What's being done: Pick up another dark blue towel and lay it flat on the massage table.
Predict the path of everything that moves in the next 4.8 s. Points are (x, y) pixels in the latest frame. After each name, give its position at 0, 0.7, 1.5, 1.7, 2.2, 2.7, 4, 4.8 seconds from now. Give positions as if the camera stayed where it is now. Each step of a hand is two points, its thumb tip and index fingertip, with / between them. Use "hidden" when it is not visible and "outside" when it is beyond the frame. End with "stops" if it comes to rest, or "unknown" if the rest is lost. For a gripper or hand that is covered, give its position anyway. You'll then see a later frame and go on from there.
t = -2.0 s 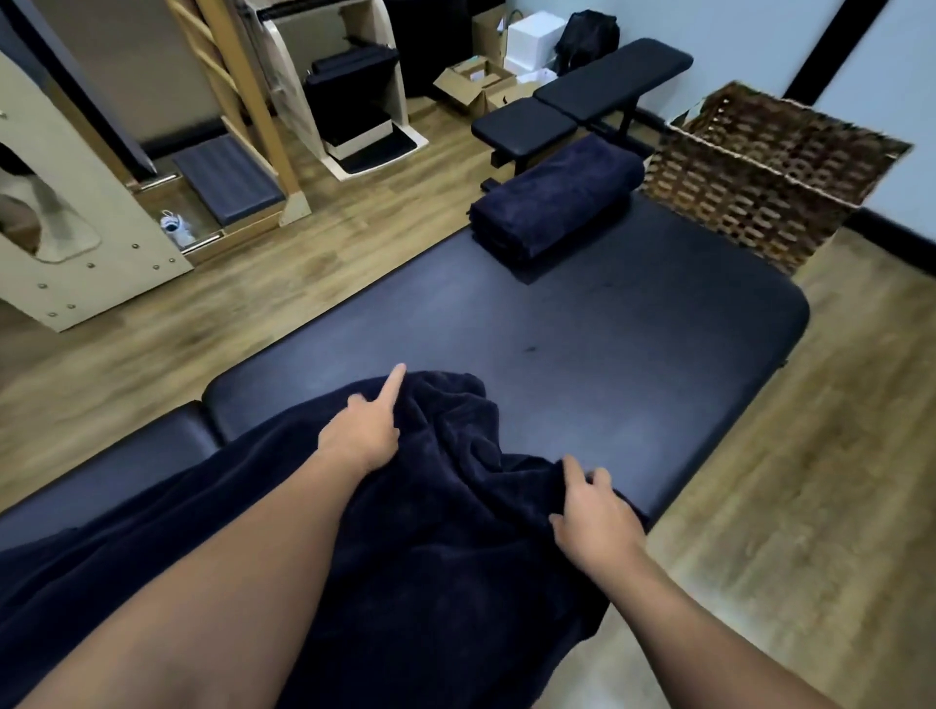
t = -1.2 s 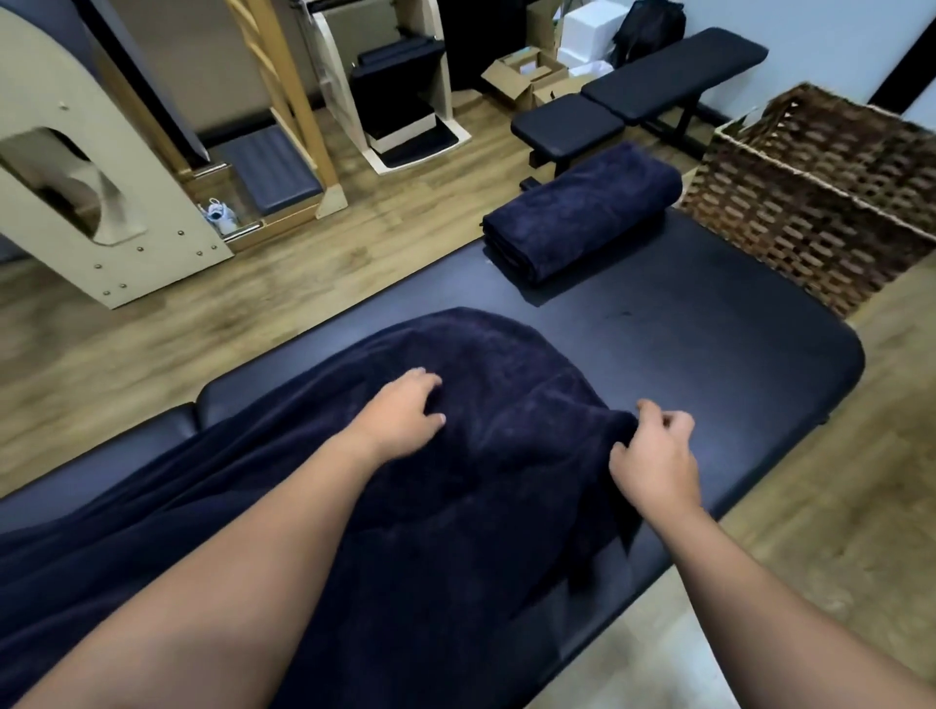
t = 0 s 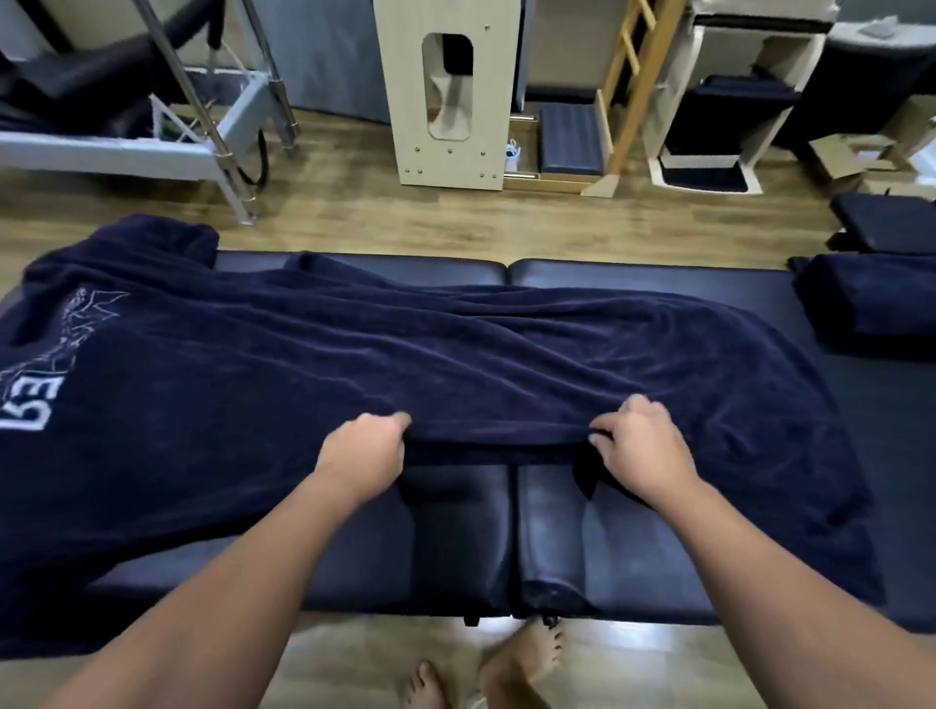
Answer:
dark blue towel with white logo: (395, 373) (385, 378) (370, 432) (381, 459) (395, 481) (415, 472) (496, 362) (505, 367)
left hand: (394, 436)/(401, 425) (311, 492)/(331, 475) (308, 552)/(318, 554) (306, 593)/(314, 600) (384, 626)/(390, 628) (542, 563)/(544, 544) (605, 342)/(605, 332) (627, 340)/(624, 327)
right hand: (595, 436)/(593, 428) (634, 472)/(634, 476) (667, 588)/(664, 575) (706, 629)/(688, 619) (689, 657)/(690, 657) (767, 605)/(758, 565) (740, 370)/(739, 361) (729, 353)/(725, 326)

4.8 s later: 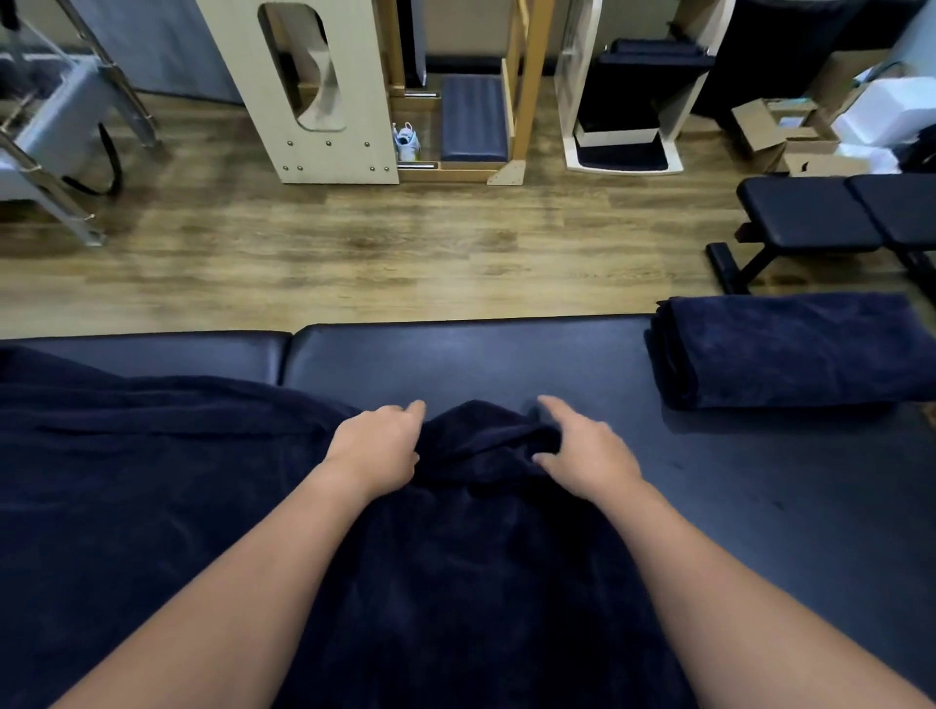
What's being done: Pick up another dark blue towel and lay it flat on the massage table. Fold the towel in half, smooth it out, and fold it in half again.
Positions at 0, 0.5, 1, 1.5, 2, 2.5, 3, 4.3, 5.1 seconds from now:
dark blue towel with white logo: (190, 541) (239, 494) (248, 480) (234, 494) (172, 542) (101, 514) (90, 504) (118, 533) (50, 669)
left hand: (410, 448)/(408, 430) (473, 394)/(475, 328) (457, 431)/(435, 361) (459, 435)/(436, 362) (198, 452)/(183, 455) outside/(11, 344) outside outside outside
right hand: (539, 456)/(542, 413) (580, 381)/(596, 350) (557, 368)/(572, 312) (478, 422)/(494, 373) (339, 463)/(340, 412) (208, 479)/(219, 382) (214, 478)/(225, 374) (179, 522)/(167, 471) outside

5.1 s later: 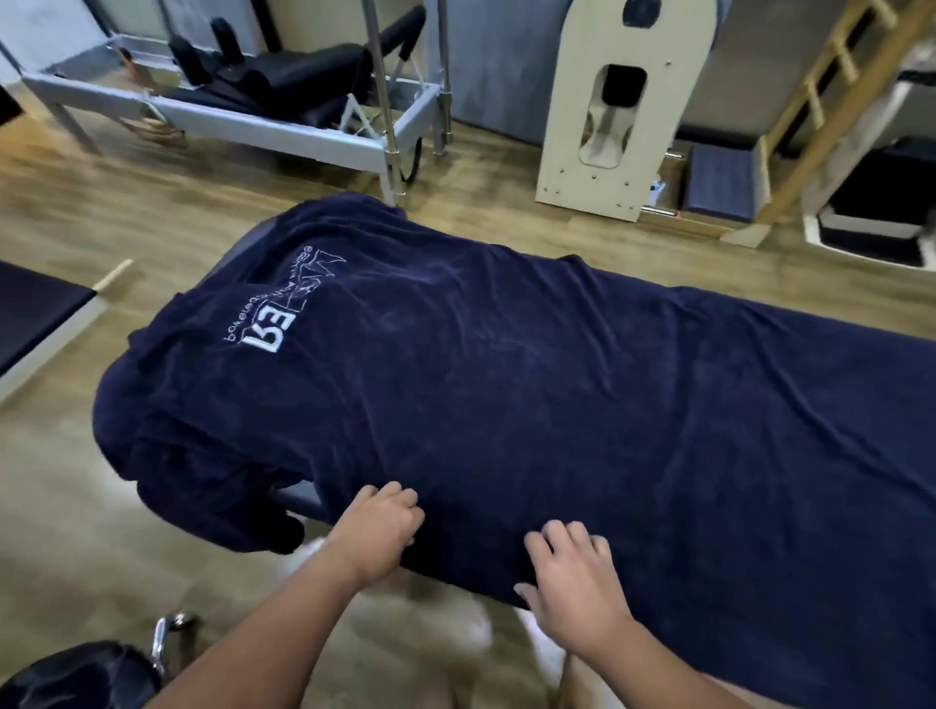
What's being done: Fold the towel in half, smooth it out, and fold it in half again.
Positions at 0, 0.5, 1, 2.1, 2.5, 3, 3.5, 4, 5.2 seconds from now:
dark blue towel with white logo: (585, 439) (570, 450) (538, 435) (466, 337) (399, 322) (417, 330) (407, 328) (502, 366) (589, 390)
left hand: (389, 563)/(398, 551) (350, 528)/(368, 522) (422, 495)/(418, 502) (216, 316)/(195, 322) (226, 306)/(205, 308) (241, 285)/(229, 304) (289, 274)/(297, 261) (331, 266)/(317, 264) (516, 291)/(520, 237)
right hand: (521, 620)/(539, 582) (514, 584)/(517, 582) (569, 565)/(573, 541) (282, 383)/(287, 359) (223, 361)/(244, 347) (306, 353)/(312, 357) (168, 327)/(203, 320) (360, 381)/(350, 371) (547, 542)/(533, 527)

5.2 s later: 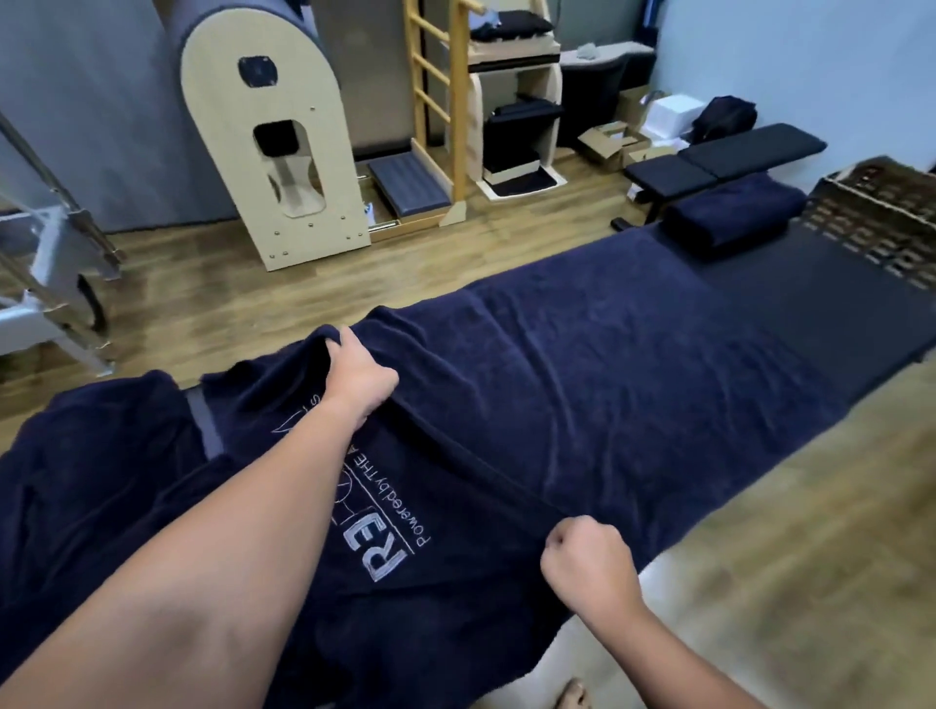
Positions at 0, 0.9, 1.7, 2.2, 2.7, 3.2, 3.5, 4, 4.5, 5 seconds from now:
dark blue towel with white logo: (505, 417) (651, 379) (704, 348) (677, 346) (654, 357) (665, 362) (679, 366) (679, 372) (679, 374) (681, 379)
left hand: (380, 379)/(342, 328) (616, 289)/(586, 246) (728, 256)/(702, 216) (733, 319)/(734, 289) (688, 382)/(672, 353) (594, 507)/(566, 500) (599, 504)/(586, 497) (587, 536)/(574, 522) (526, 531)/(528, 522) (560, 570)/(538, 569)
right hand: (574, 558)/(550, 557) (805, 461)/(753, 429) (890, 403)/(843, 371) (843, 404)/(830, 390) (754, 410)/(724, 369) (726, 437)/(685, 396) (708, 489)/(656, 450) (708, 497)/(653, 450) (700, 502)/(649, 452) (690, 523)/(647, 450)

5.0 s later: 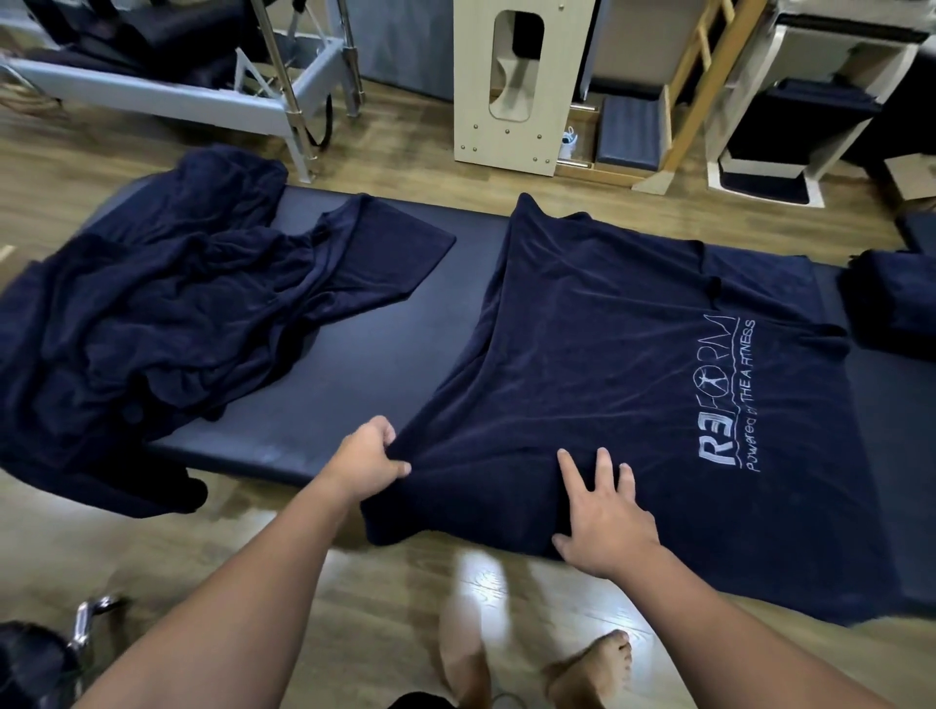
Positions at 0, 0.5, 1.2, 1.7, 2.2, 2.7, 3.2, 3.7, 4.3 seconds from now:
dark blue towel with white logo: (651, 402) (646, 386) (648, 369) (625, 367) (616, 353) (624, 332) (613, 333) (616, 329) (631, 325)
left hand: (406, 468)/(383, 449) (437, 391)/(457, 377) (492, 319)/(492, 318) (437, 293)/(438, 294) (499, 266)/(480, 266) (492, 231)/(482, 217) (594, 273)/(580, 232) (622, 291)/(598, 227) (625, 273)/(600, 222)
right hand: (554, 533)/(566, 445) (552, 488)/(564, 455) (604, 388)/(609, 327) (605, 390)/(607, 324) (612, 388)/(606, 321) (590, 329)/(613, 320) (692, 290)/(708, 275) (791, 256)/(783, 246) (673, 265)/(692, 242)

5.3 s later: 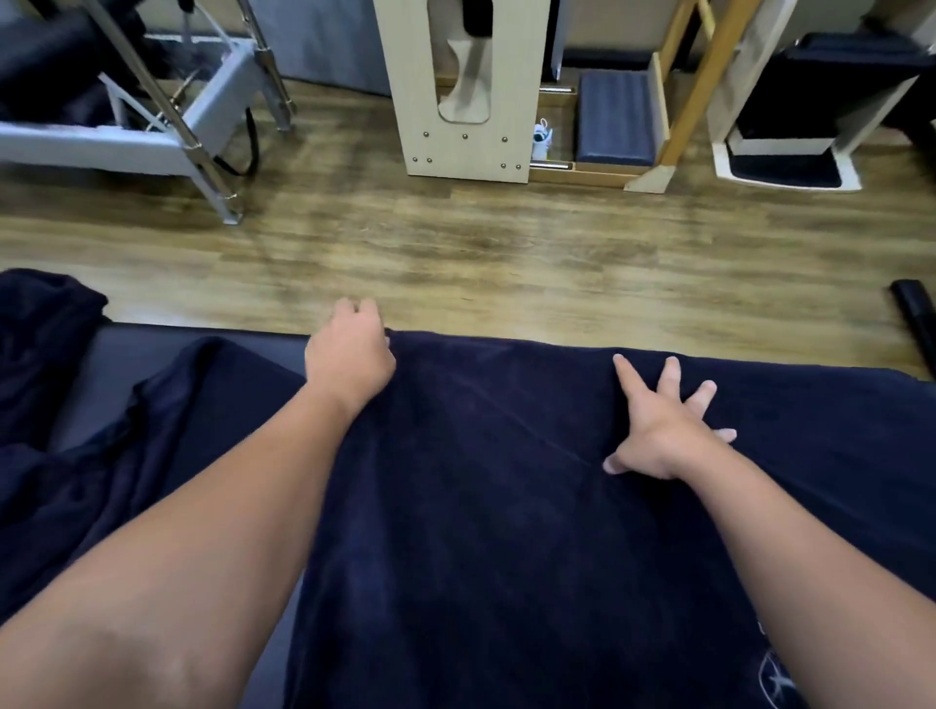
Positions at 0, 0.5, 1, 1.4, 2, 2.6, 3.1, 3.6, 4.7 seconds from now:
dark blue towel with white logo: (614, 570) (609, 615) (610, 670) outside outside outside outside outside outside
left hand: (383, 338)/(371, 329) (324, 537)/(292, 572) (314, 653)/(301, 648) outside outside outside outside outside outside
right hand: (609, 469)/(618, 358) (462, 545)/(458, 471) outside/(384, 606) outside outside outside outside outside outside

